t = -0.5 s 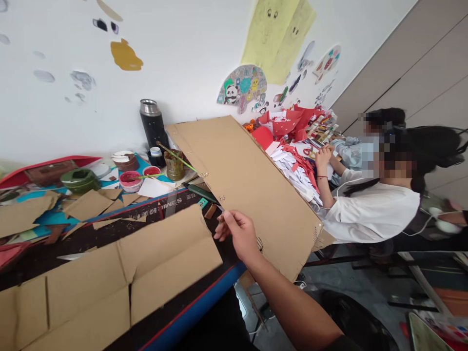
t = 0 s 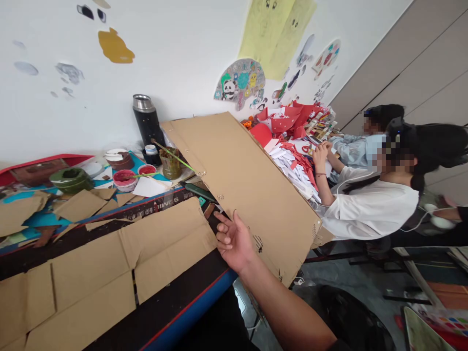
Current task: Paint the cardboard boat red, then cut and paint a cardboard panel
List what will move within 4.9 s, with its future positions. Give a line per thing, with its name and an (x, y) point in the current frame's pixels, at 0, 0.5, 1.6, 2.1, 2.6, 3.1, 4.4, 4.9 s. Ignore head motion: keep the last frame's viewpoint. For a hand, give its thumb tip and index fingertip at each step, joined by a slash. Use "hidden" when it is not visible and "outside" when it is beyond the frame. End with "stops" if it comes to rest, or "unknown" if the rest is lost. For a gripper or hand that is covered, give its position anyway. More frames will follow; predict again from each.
large flat cardboard sheet: (245, 185) (247, 188) (254, 181) (259, 173) stops
rectangular cardboard panel: hidden hidden hidden hidden hidden hidden (220, 181) (202, 201)
right hand: (232, 209)/(217, 214) (236, 209)/(222, 209) (254, 193)/(237, 199) (265, 174)/(253, 188) (262, 178)/(251, 191) (266, 175)/(253, 189) (265, 178)/(255, 192) (262, 178)/(252, 194)

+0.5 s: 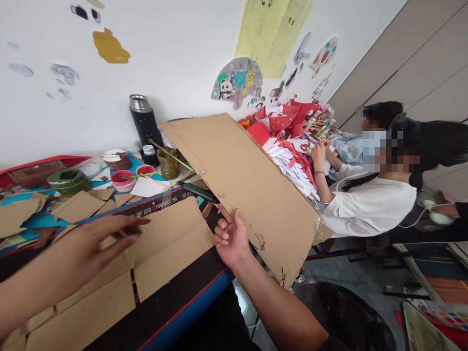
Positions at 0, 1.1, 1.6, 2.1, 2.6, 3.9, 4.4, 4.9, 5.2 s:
large flat cardboard sheet: (244, 187) (251, 180) (255, 172) (258, 171) (259, 170) (260, 171) (258, 174) (262, 182) (257, 187)
rectangular cardboard panel: hidden hidden hidden hidden hidden (217, 180) (200, 200) (191, 203) (181, 209)
left hand: (140, 232)/(143, 227) (227, 196)/(224, 192) (236, 209)/(240, 209) (232, 183)/(232, 180) (235, 186)/(233, 179) (205, 185)/(212, 185) (172, 221)/(185, 221) (168, 219)/(180, 217) (155, 225)/(164, 226)
right hand: (234, 208)/(220, 208) (251, 191)/(235, 198) (262, 173)/(249, 187) (258, 176)/(247, 190) (262, 173)/(250, 187) (262, 176)/(251, 190) (258, 177)/(248, 192) (251, 185)/(242, 199) (243, 194)/(234, 207)

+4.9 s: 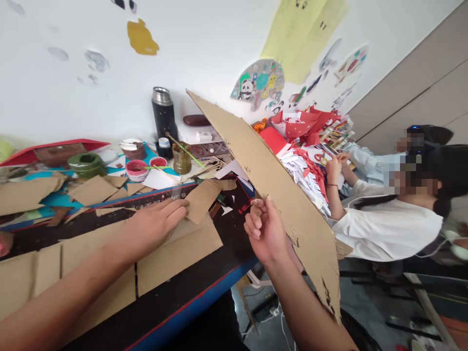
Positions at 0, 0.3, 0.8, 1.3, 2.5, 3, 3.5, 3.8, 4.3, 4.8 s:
large flat cardboard sheet: (278, 190) (271, 194) (263, 199) (260, 194) (252, 190) stops
rectangular cardboard panel: (200, 201) (190, 207) (178, 216) (174, 222) (115, 282) (109, 226) (116, 234) stops
left hand: (176, 214)/(187, 214) (164, 219)/(172, 221) (146, 230)/(146, 238) (133, 233)/(134, 237) (99, 218)/(112, 216) (106, 208)/(121, 203) (101, 214)/(116, 207) stops
right hand: (265, 192)/(254, 205) (255, 200)/(244, 212) (242, 205)/(233, 217) (233, 212)/(222, 222) (125, 258)/(153, 258) (154, 217)/(159, 221) (170, 191)/(178, 178) (176, 192)/(182, 184) (178, 180)/(185, 182) (185, 166)/(195, 171)

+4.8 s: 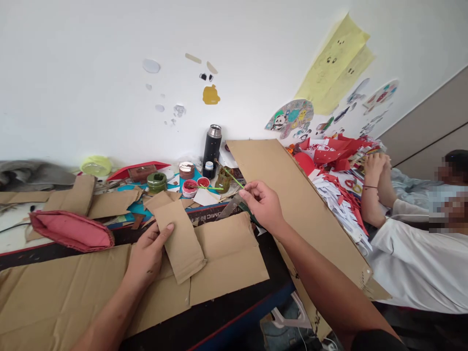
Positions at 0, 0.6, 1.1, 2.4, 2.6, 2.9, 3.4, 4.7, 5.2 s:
rectangular cardboard panel: (180, 241) (181, 240) (178, 245) (171, 235) (180, 234) (179, 235) (184, 236) (181, 233) (181, 232)
clear plastic ruler: (233, 206) (209, 221) (185, 229) (193, 214) (200, 215) (198, 220) (199, 224) stops
left hand: (174, 223)/(177, 218) (174, 222)/(178, 217) (166, 218)/(174, 220) (167, 217)/(165, 211) (175, 218)/(173, 210) (167, 217)/(169, 213) stops
right hand: (239, 190)/(244, 194) (208, 219)/(216, 225) (190, 244)/(208, 243) (217, 197)/(209, 206) (214, 202)/(208, 210) (212, 205)/(213, 216) stops

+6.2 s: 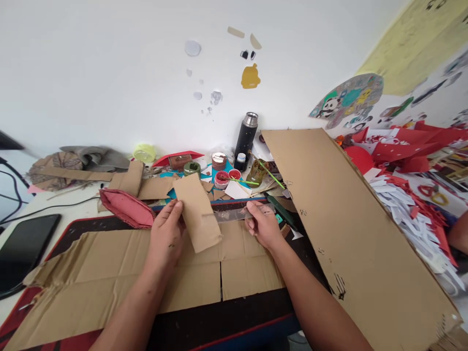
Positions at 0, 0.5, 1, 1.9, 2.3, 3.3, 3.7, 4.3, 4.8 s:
large flat cardboard sheet: (351, 229) (351, 229) (351, 229) (351, 229) (351, 229) (351, 229) (351, 229) (343, 218) (348, 217)
rectangular cardboard panel: (197, 212) (173, 205) (201, 211) (202, 217) (187, 199) (190, 208) stops
left hand: (185, 200)/(184, 200) (154, 197)/(155, 199) (193, 205)/(188, 195) (200, 208)/(191, 189) (184, 200)/(179, 181) (197, 185)/(204, 178) (243, 226)/(245, 222) (281, 235)/(284, 231) (319, 236)/(318, 228)
right hand: (248, 202)/(246, 212) (248, 201)/(246, 210) (235, 205)/(237, 208) (252, 195)/(247, 204) (252, 209)/(253, 214) (257, 211)/(254, 216) (263, 223)/(266, 213) (297, 236)/(305, 221) (306, 235)/(305, 222)

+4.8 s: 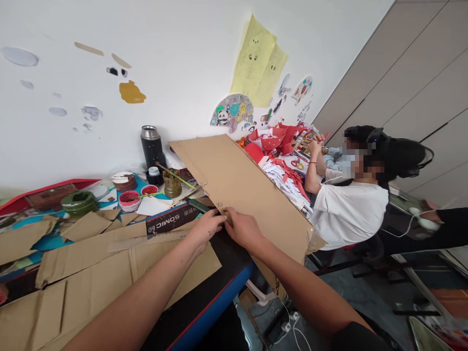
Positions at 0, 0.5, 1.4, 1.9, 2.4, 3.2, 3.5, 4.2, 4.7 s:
large flat cardboard sheet: (244, 195) (247, 188) (247, 180) (250, 181) (250, 177) (248, 193) (248, 198) (251, 202) (251, 202)
small cardboard rectangle: hidden hidden hidden hidden hidden (183, 224) (172, 231) (140, 241) (107, 230)
left hand: (228, 218)/(230, 211) (240, 217)/(244, 207) (252, 208)/(254, 202) unknown
right hand: (226, 221)/(224, 211) (238, 203)/(235, 194) (244, 188)/(240, 182) (244, 194)/(236, 187) (242, 194)/(235, 186) (228, 208)/(222, 202) (221, 214)/(218, 212) (161, 214)/(171, 225) (129, 213)/(144, 223)

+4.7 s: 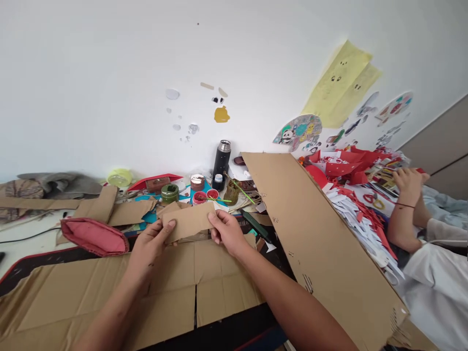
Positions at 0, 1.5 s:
right hand: (207, 212)/(211, 224) (217, 215)/(216, 228)

